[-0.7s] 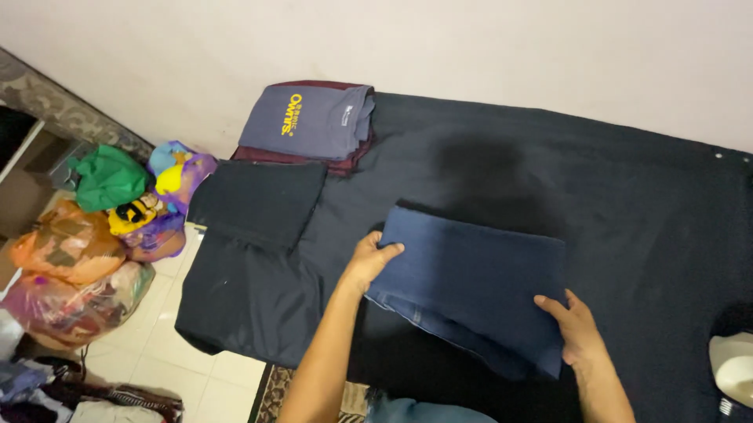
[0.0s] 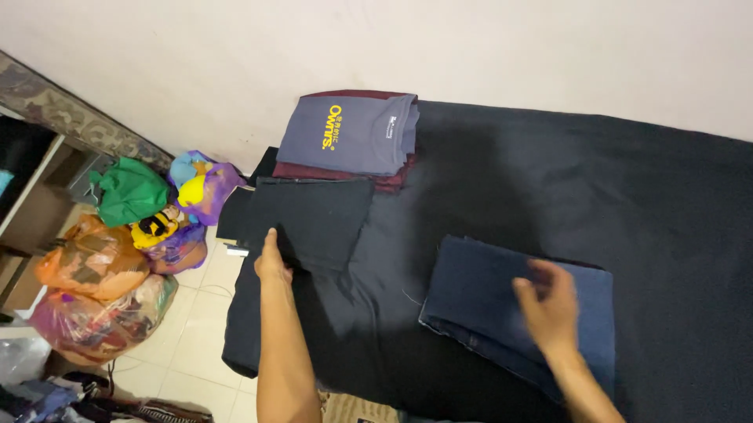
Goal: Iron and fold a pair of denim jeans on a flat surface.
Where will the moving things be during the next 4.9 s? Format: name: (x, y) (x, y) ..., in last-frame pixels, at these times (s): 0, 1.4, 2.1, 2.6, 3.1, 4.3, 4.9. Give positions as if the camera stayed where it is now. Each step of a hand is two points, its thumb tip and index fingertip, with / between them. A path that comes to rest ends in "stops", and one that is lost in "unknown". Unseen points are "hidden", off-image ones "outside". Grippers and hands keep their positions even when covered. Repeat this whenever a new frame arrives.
folded blue denim jeans: (512, 313) (512, 313) (512, 313) (606, 362) (409, 255) (358, 255) (381, 261)
folded black jeans: (308, 221) (513, 260) (542, 309) (533, 311) (493, 301) (303, 219) (312, 223)
left hand: (270, 232)/(277, 243) (472, 307)/(456, 272) (498, 345)/(501, 347) (455, 279)/(434, 284) (427, 282)/(410, 278) (258, 215)/(241, 215) (464, 304)/(455, 276)
right hand: (519, 283)/(536, 263) (571, 305)/(569, 274) (583, 338)/(596, 337) (593, 306)/(609, 314) (555, 317)/(579, 306) (350, 227)/(365, 226) (545, 337)/(548, 328)

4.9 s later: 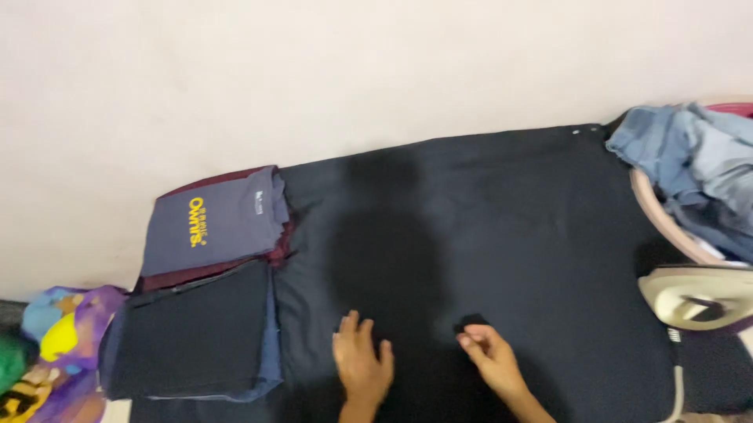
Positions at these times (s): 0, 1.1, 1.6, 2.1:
left hand: (387, 345)/(368, 322) (462, 324)/(447, 304) (453, 322)/(438, 302) (449, 324)/(439, 305)
right hand: (465, 342)/(466, 332) (533, 313)/(528, 314) (513, 338)/(519, 317) (512, 342)/(515, 329)

